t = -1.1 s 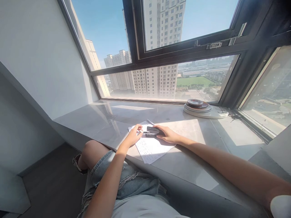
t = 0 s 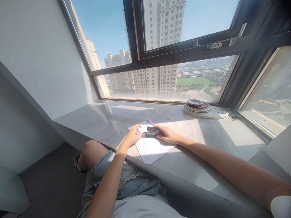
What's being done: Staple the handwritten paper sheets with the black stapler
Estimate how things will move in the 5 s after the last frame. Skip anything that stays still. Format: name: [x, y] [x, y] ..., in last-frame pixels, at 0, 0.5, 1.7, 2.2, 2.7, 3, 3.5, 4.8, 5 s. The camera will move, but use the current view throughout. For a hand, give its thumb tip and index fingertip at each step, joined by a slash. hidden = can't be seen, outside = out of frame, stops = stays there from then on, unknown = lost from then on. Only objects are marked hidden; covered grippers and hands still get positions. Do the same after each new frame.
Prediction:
black stapler: [153, 132] [153, 132] [155, 132] [155, 132] [165, 125] [167, 127] [167, 128] [165, 131] [164, 130]
handwritten paper sheets: [151, 145] [151, 145] [151, 145] [151, 145] [149, 140] [148, 141] [147, 139] [154, 137] [154, 137]
left hand: [140, 134]/[142, 129] [142, 137]/[146, 130] [145, 134]/[147, 132] [143, 134]/[145, 131] [139, 133]/[145, 133] [139, 133]/[145, 135] [154, 144]/[161, 139] [167, 146]/[171, 139] [168, 146]/[172, 136]
right hand: [157, 136]/[152, 128] [157, 136]/[152, 128] [159, 136]/[159, 133] [157, 135]/[157, 133] [167, 127]/[165, 123] [170, 129]/[165, 126] [169, 130]/[165, 129] [164, 125]/[166, 131] [164, 125]/[166, 131]

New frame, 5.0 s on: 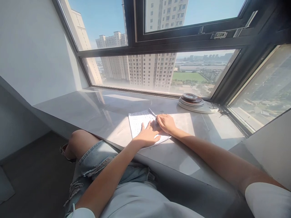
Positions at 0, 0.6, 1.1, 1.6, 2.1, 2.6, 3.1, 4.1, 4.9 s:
black stapler: [157, 122] [157, 123] [157, 124] [157, 123] [156, 125] [162, 121] [162, 122] [162, 120] [138, 117]
left hand: [159, 137]/[164, 128] [162, 136]/[165, 128] [163, 136]/[164, 129] [162, 136]/[164, 129] [162, 136]/[162, 126] [161, 137]/[161, 131] [160, 137]/[158, 130] [155, 138]/[156, 128] [125, 124]/[125, 120]
right hand: [157, 117]/[159, 123] [158, 117]/[159, 123] [157, 118]/[158, 123] [157, 118]/[158, 123] [154, 122]/[156, 125] [161, 115]/[161, 120] [161, 115]/[162, 120] [160, 122]/[161, 121] [138, 118]/[138, 116]

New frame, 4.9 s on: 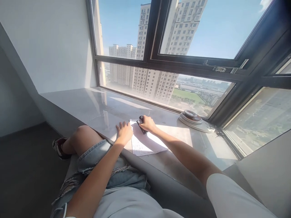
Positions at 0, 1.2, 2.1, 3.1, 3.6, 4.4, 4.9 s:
black stapler: [142, 124] [171, 134] [147, 125] [155, 132] stops
handwritten paper sheets: [147, 139] [172, 151] [149, 137] [158, 148] [157, 144] stops
left hand: [129, 128]/[128, 124] [129, 130]/[129, 124] [122, 121]/[123, 121] unknown
right hand: [142, 124]/[142, 122] [175, 125]/[172, 129] [145, 126]/[143, 119] [154, 132]/[151, 124] [156, 126]/[155, 127] [160, 136]/[157, 132] [161, 130]/[158, 130]

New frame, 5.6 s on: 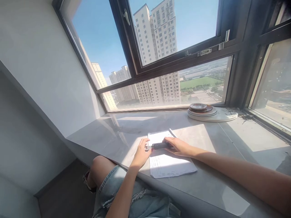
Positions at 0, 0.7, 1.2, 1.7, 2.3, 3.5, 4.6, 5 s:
left hand: [151, 147]/[151, 141] [144, 143]/[150, 142] [145, 143]/[150, 142] [153, 147]/[151, 144] [159, 148]/[161, 150] [172, 164]/[166, 155] [142, 131]/[144, 134] [144, 135]/[143, 130]
right hand: [167, 149]/[166, 146] [170, 145]/[158, 142] [171, 145]/[159, 143] [165, 143]/[167, 143] [165, 150]/[162, 145] [174, 128]/[173, 129] [184, 127]/[185, 127] [184, 128]/[184, 128]

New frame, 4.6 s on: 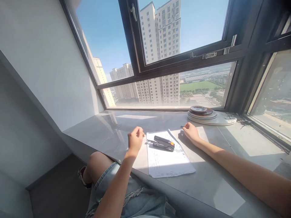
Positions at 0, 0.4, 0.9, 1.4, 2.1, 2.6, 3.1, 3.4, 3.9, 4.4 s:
left hand: [143, 129]/[145, 132] [144, 134]/[143, 129] [142, 134]/[142, 132] [138, 133]/[141, 133] [144, 131]/[146, 131] [148, 137]/[151, 134] [150, 140]/[152, 140] [152, 142]/[152, 141] stops
right hand: [184, 128]/[185, 128] [184, 130]/[183, 129] [183, 130]/[183, 130] [174, 129]/[172, 129] [164, 143]/[165, 144] stops

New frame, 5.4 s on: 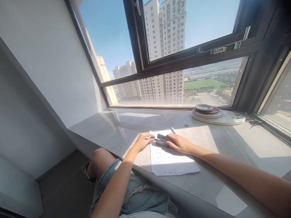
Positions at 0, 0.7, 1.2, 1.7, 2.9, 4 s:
black stapler: [165, 140] [164, 141] [164, 140] [164, 140] [172, 131] [173, 136]
handwritten paper sheets: [171, 153] [171, 153] [171, 153] [171, 153] [158, 144] [154, 143]
left hand: [154, 140]/[156, 138] [153, 138]/[154, 136] [156, 141]/[157, 139] [157, 140]/[157, 138] [161, 142]/[164, 140] [165, 149]/[173, 144]
right hand: [167, 142]/[169, 143] [167, 141]/[170, 143] [167, 142]/[169, 143] [167, 141]/[169, 142] [175, 133]/[172, 129] [177, 139]/[174, 138]

